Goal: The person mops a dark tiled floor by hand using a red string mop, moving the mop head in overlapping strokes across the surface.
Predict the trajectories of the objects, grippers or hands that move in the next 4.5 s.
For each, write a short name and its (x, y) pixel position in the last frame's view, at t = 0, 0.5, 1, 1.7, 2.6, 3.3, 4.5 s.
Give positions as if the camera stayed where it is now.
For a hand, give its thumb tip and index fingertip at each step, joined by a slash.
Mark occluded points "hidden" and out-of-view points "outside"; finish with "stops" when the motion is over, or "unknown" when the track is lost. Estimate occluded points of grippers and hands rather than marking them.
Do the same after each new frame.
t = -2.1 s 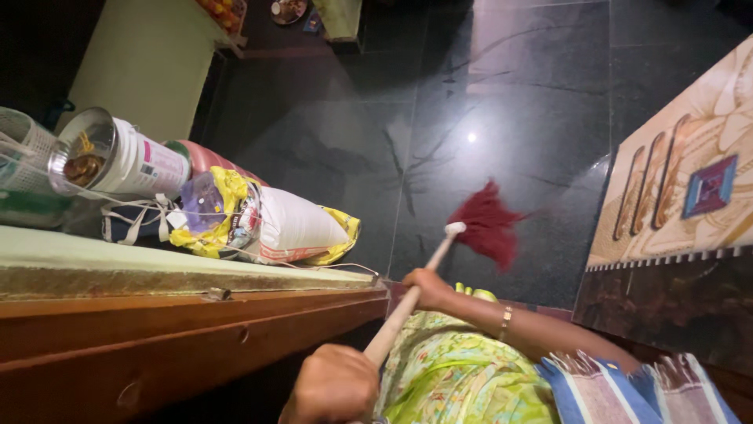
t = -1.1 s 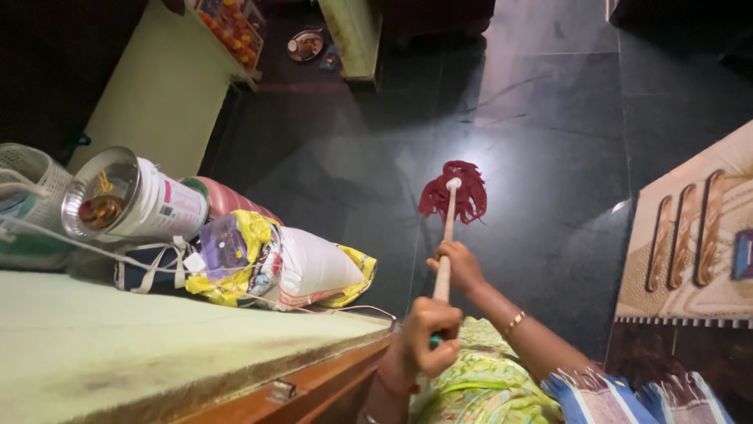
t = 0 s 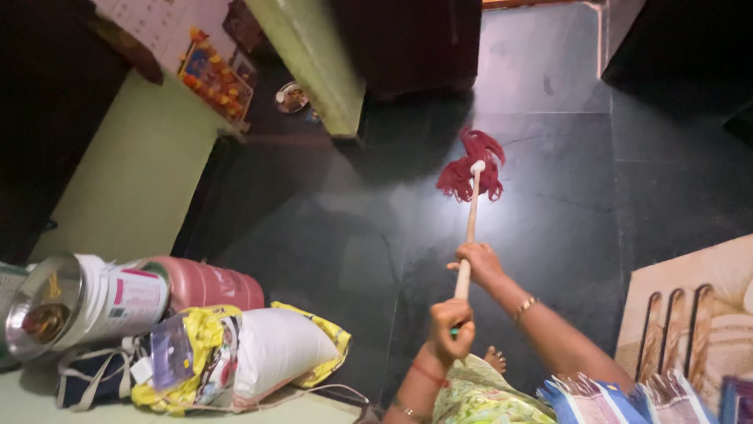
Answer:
red string mop with a pale handle: (472, 214) (543, 202) (588, 122) (676, 44) outside outside outside
left hand: (470, 323)/(463, 325) (541, 277)/(512, 281) (610, 202)/(599, 203) (714, 83)/(682, 97) outside outside outside
right hand: (450, 269)/(461, 263) (476, 240)/(497, 244) (546, 179)/(557, 178) (606, 112)/(619, 116) (640, 70)/(659, 75) (604, 12)/(623, 5) (707, 86)/(711, 82)

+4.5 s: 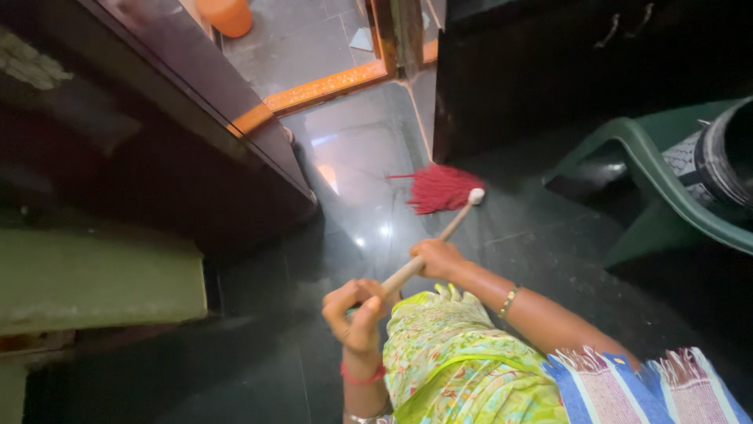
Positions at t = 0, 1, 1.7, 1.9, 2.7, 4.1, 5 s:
red string mop with a pale handle: (454, 224) (207, 308) (290, 358) (356, 362) outside outside outside
left hand: (375, 300)/(370, 313) outside outside outside outside outside outside
right hand: (417, 270)/(419, 264) (229, 356)/(238, 342) (293, 372)/(294, 364) (350, 364)/(353, 360) (229, 415)/(239, 411) outside outside

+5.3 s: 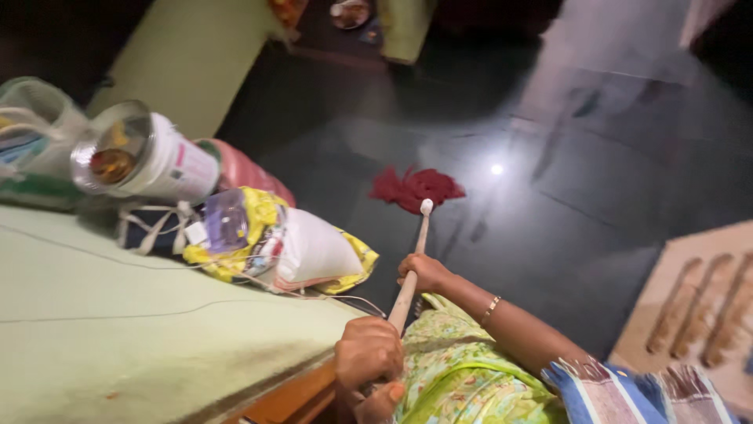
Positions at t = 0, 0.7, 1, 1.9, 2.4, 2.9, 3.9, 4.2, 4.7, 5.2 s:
red string mop with a pale handle: (422, 236) (628, 342) (535, 360) (550, 235) (541, 275) (645, 190) outside outside (644, 42) (615, 71)
left hand: (400, 392)/(387, 378) outside outside (522, 360)/(509, 352) (492, 294)/(467, 293) (648, 280)/(626, 274) outside outside (713, 98)/(699, 96) (627, 88)/(628, 98)
right hand: (403, 283)/(405, 276) (535, 344)/(547, 348) (457, 381)/(460, 375) (505, 276)/(514, 271) (467, 266)/(480, 276) (578, 222)/(588, 225) (716, 194)/(729, 214) (686, 151)/(691, 157) (561, 121)/(568, 119) (531, 151)/(531, 146)

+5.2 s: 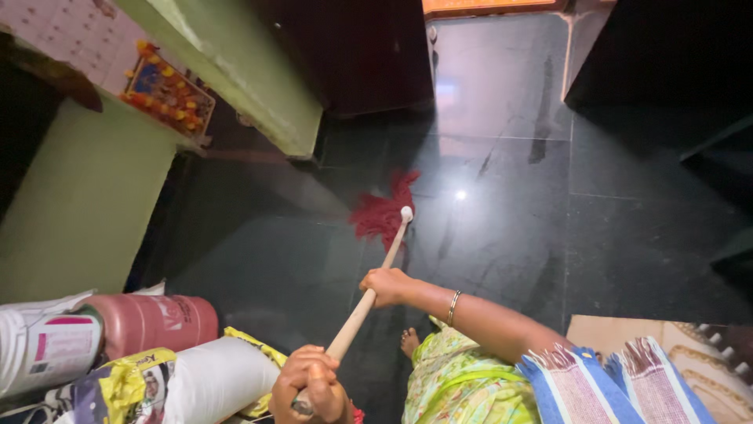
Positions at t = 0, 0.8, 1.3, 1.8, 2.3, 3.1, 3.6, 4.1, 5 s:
red string mop with a pale handle: (394, 246) (561, 247) (490, 241) (341, 232) (369, 270) (503, 301) (293, 294) (322, 336) (444, 349)
left hand: (315, 366)/(321, 373) (479, 309)/(468, 312) (406, 354)/(400, 344) (341, 361)/(336, 367) (250, 393)/(259, 405) (383, 407)/(388, 397) outside outside outside
right hand: (367, 304)/(369, 295) (503, 272)/(516, 276) (464, 258)/(469, 267) (351, 280)/(357, 274) (354, 319)/(358, 309) (470, 305)/(480, 308) (320, 322)/(327, 314) (344, 362)/(349, 350) (428, 343)/(438, 343)

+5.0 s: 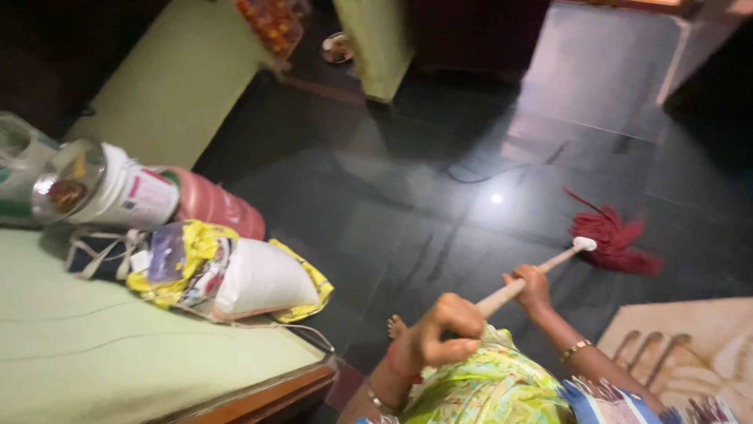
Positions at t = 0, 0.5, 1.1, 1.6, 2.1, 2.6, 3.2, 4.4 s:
red string mop with a pale handle: (558, 259) (332, 239) (406, 195) (452, 185) (328, 117) (349, 107) (304, 108) (268, 143)
left hand: (472, 350)/(456, 342) (333, 367)/(315, 356) (315, 286)/(314, 278) (337, 218)/(349, 226) (295, 163)/(289, 170) (246, 104)/(252, 115) (131, 80)/(174, 107) (174, 167)/(178, 176)
right hand: (502, 274)/(514, 277) (343, 285)/(352, 279) (400, 239)/(406, 235) (437, 208)/(444, 213) (338, 177)/(345, 174) (355, 177)/(366, 172) (321, 160)/(329, 163) (296, 206)/(306, 200)

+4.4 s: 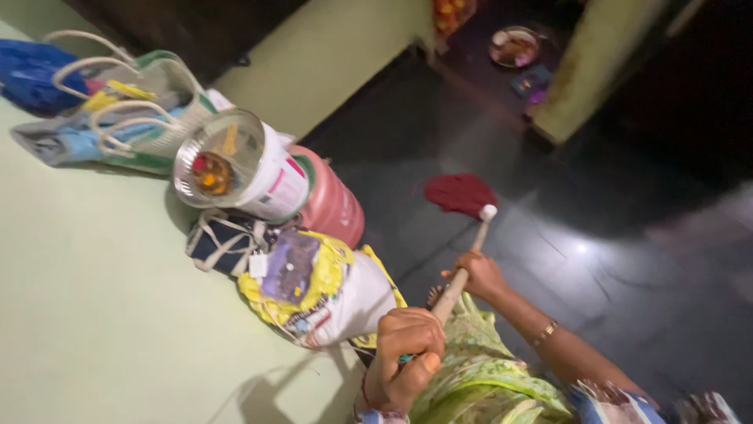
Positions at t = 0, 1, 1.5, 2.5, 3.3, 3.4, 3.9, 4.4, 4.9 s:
red string mop with a pale handle: (480, 238) (474, 324) (618, 294) outside outside outside outside outside outside
left hand: (434, 360)/(425, 358) outside outside/(546, 415) outside outside outside outside outside outside
right hand: (446, 278)/(459, 273) (428, 350)/(438, 348) (545, 305)/(554, 302) (674, 338)/(679, 358) outside outside outside outside outside

